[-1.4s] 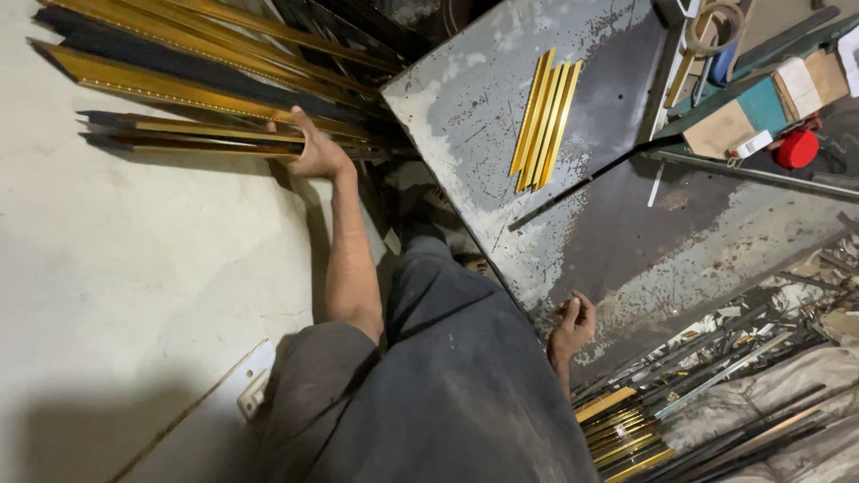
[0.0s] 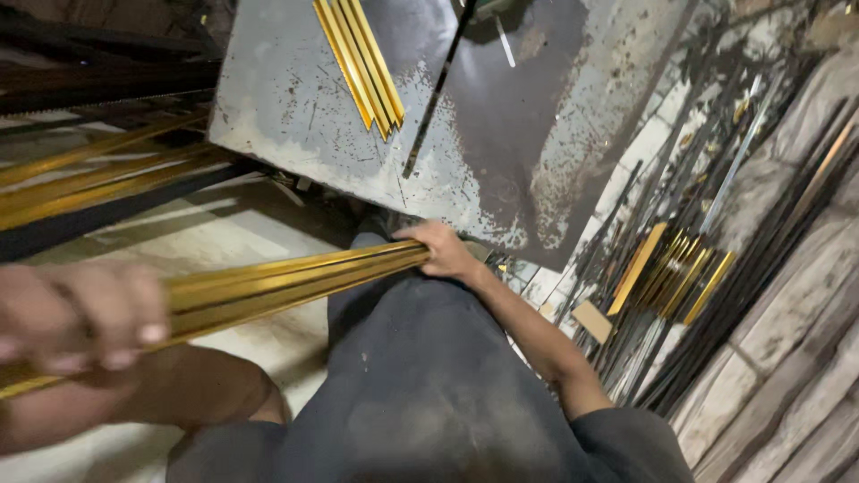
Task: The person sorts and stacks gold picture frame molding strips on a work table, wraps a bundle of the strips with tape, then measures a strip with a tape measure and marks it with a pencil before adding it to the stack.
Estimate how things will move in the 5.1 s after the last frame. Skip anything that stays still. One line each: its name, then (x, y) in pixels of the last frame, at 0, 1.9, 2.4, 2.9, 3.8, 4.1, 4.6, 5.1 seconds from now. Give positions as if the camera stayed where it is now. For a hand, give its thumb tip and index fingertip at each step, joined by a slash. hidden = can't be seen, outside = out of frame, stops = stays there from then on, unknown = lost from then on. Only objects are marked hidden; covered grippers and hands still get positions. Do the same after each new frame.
bundle of long gold molding strips: (255, 295) (378, 10) stops
gold molding strip: hidden (501, 202) (486, 186) (482, 167) (518, 186) (493, 119) (541, 177) (482, 74)
right hand: (417, 260)/(394, 234) (522, 265)/(523, 237) (510, 251)/(518, 229) (505, 230)/(512, 204) (527, 226)/(531, 203) (499, 155)/(503, 123) (546, 212)/(558, 195) (488, 108)/(498, 89)

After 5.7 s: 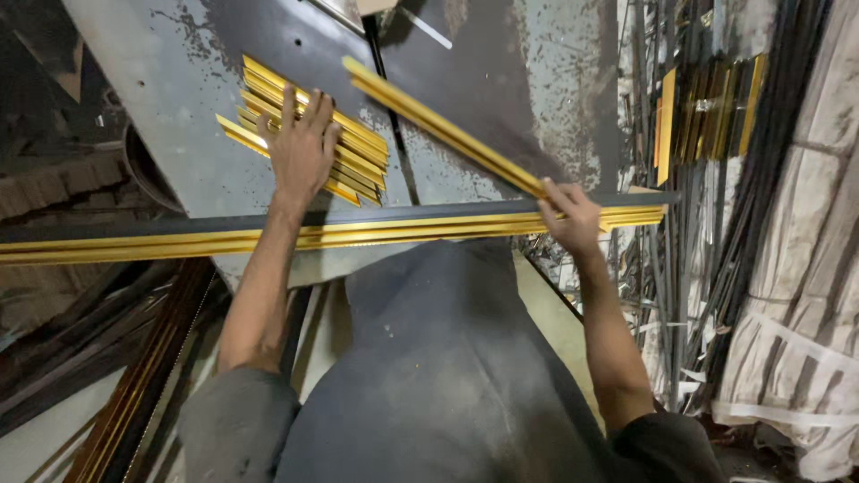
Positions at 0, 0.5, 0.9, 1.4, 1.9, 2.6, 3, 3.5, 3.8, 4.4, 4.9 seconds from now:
bundle of long gold molding strips: (336, 232) (336, 232) (336, 232) (336, 232) (336, 232) (341, 264) (323, 275) (325, 219) stops
gold molding strip: (476, 150) (379, 86) (461, 127) (349, 76) hidden hidden hidden hidden hidden hidden hidden
gold molding strip: hidden hidden hidden hidden hidden hidden hidden (472, 208) (508, 190) (566, 180) (499, 182)
small gold molding offcut: hidden hidden hidden hidden (386, 59) (415, 127) hidden hidden hidden hidden hidden
left hand: (335, 124)/(324, 96) (342, 64)/(330, 23) (341, 118)/(330, 89) (368, 67)/(298, 16) (351, 62)/outside (312, 272)/(307, 258) (360, 249)/(349, 248) (401, 164)/(386, 159) (358, 120)/(337, 83) (326, 83)/(320, 57) (337, 106)/(322, 70)
right hand: (541, 200)/(546, 180) (466, 148)/(464, 130) (507, 155)/(513, 150) (409, 106)/(419, 93) (526, 120)/(523, 114) (415, 123)/(426, 112) (454, 265)/(442, 238) (555, 264)/(554, 241) (549, 229)/(547, 207) (588, 213)/(589, 192) (512, 202)/(505, 180)

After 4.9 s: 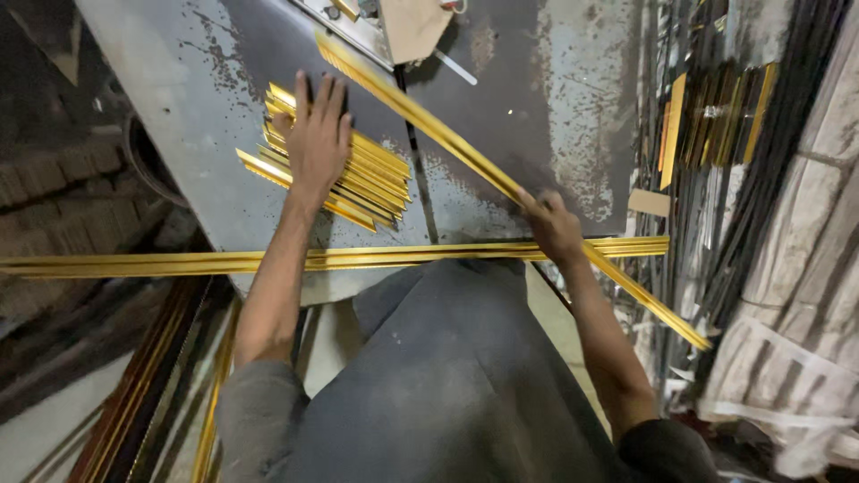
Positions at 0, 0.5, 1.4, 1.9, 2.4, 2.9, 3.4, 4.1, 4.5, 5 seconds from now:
bundle of long gold molding strips: (336, 259) (336, 259) (336, 259) (336, 259) (336, 259) (336, 259) (336, 259) (338, 266) (321, 273) (352, 248)
gold molding strip: (510, 189) (560, 182) (525, 145) (414, 105) (475, 107) (380, 89) hidden hidden hidden hidden
small gold molding offcut: hidden hidden hidden hidden hidden hidden (410, 87) (431, 129) hidden hidden
left hand: (351, 109)/(338, 71) (339, 67)/(334, 29) (353, 74)/(339, 36) (369, 99)/(357, 58) (363, 86)/(360, 57) (385, 90)/(341, 53) unknown
right hand: (522, 210)/(517, 188) (593, 222)/(601, 200) (582, 209)/(594, 189) (483, 170)/(485, 152) (527, 157)/(530, 153) (445, 128)/(451, 119) (554, 150)/(556, 142) (429, 129)/(445, 115) (477, 252)/(475, 236) (559, 251)/(554, 233)

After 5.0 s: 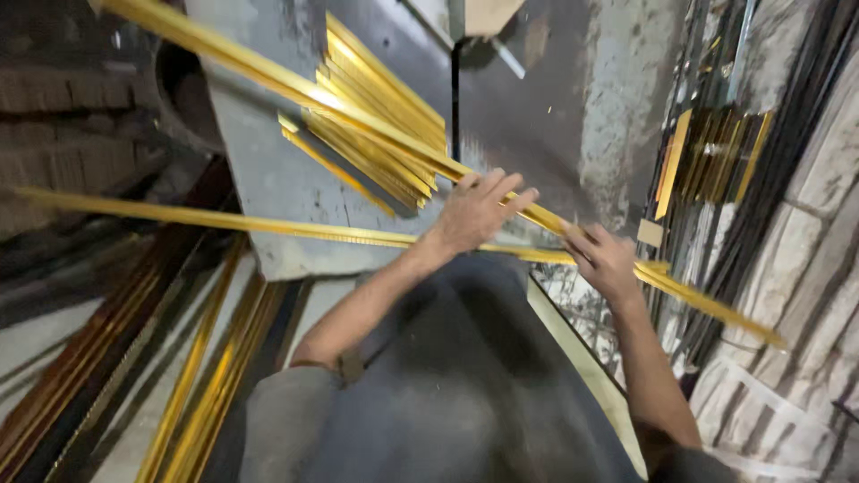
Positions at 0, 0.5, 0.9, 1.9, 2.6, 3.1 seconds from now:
gold molding strip: (436, 161) (528, 167) (552, 133) (528, 108) (485, 93) (512, 129)
left hand: (497, 210)/(512, 195) (412, 76)/(407, 31) (410, 5)/outside (408, 2)/outside (423, 46)/(423, 7) (406, 60)/(406, 34)
right hand: (566, 248)/(565, 228) (593, 241)/(593, 219) (599, 209)/(599, 186) (594, 203)/(603, 177) (513, 145)/(518, 118) (578, 201)/(588, 183)

